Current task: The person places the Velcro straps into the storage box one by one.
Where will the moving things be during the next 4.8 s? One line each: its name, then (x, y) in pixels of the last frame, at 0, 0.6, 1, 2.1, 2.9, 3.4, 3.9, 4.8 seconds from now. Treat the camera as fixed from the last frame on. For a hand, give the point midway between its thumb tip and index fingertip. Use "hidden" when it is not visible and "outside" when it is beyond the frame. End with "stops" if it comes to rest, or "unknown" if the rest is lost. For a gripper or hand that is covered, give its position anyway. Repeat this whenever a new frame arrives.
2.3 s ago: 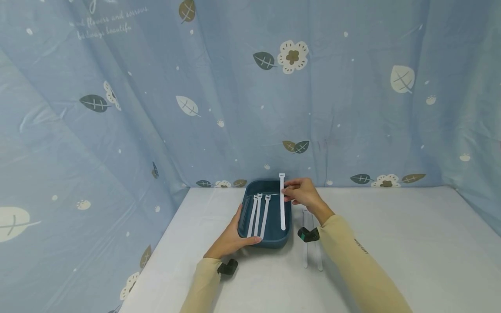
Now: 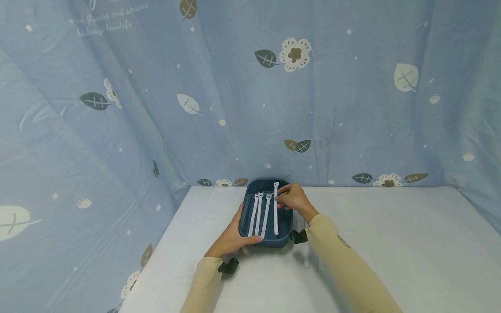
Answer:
right hand: (276, 196) (275, 197) (275, 198) (275, 199) (275, 199) (274, 197) (278, 192) (304, 187)

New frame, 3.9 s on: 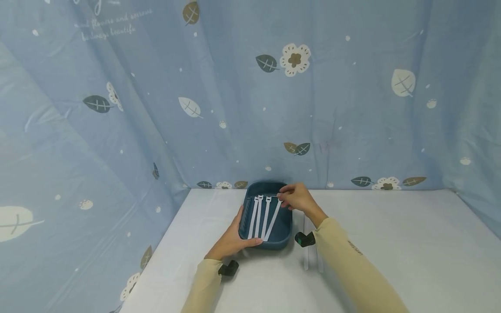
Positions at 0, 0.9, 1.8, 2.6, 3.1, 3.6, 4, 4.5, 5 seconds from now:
right hand: (278, 194) (304, 190) (321, 204) (324, 216) (322, 221) (317, 224) (312, 227) (309, 230) (308, 231)

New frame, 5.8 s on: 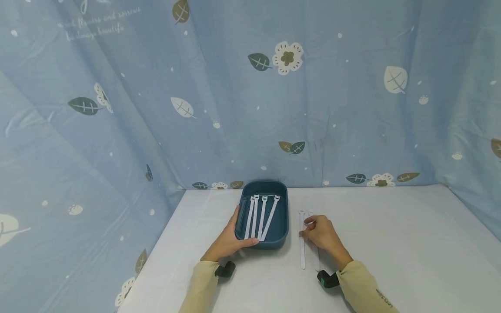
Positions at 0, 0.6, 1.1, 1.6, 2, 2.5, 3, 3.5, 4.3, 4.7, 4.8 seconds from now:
white Velcro strap: (302, 239) (302, 240) (302, 240) (302, 239) (303, 237) (303, 235) (303, 233) (304, 230) (300, 218) (298, 214) (297, 213)
right hand: (303, 231) (302, 231) (301, 230) (302, 229) (302, 228) (303, 227) (303, 224) (304, 221) (300, 209) (298, 204) (298, 203)

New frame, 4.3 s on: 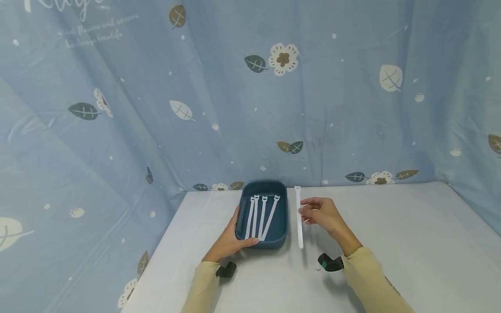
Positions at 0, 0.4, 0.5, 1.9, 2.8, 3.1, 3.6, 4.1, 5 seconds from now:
white Velcro strap: (299, 217) (297, 213) (296, 213) (285, 205) (275, 207) (273, 209) stops
right hand: (299, 208) (297, 204) (297, 203) (285, 197) (276, 199) (273, 200) stops

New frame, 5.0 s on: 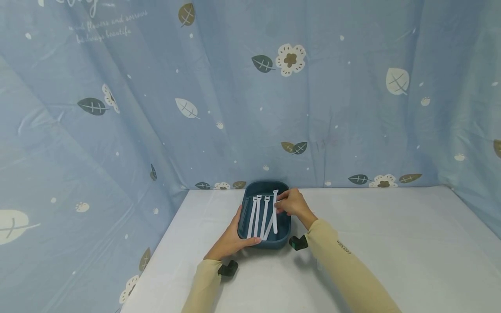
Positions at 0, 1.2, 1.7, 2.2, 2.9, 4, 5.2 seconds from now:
right hand: (275, 203) (274, 204) (274, 204) (275, 203) (282, 197) (315, 201) (324, 215)

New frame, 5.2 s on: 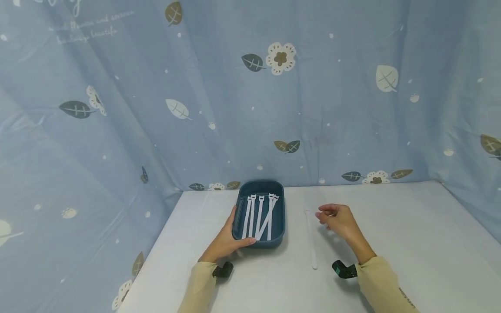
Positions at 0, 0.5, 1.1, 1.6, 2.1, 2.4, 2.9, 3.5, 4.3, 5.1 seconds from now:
right hand: (318, 214) (316, 219) (313, 224) (311, 228) (310, 229) (309, 230) (311, 229) (313, 228) (315, 230) (311, 223)

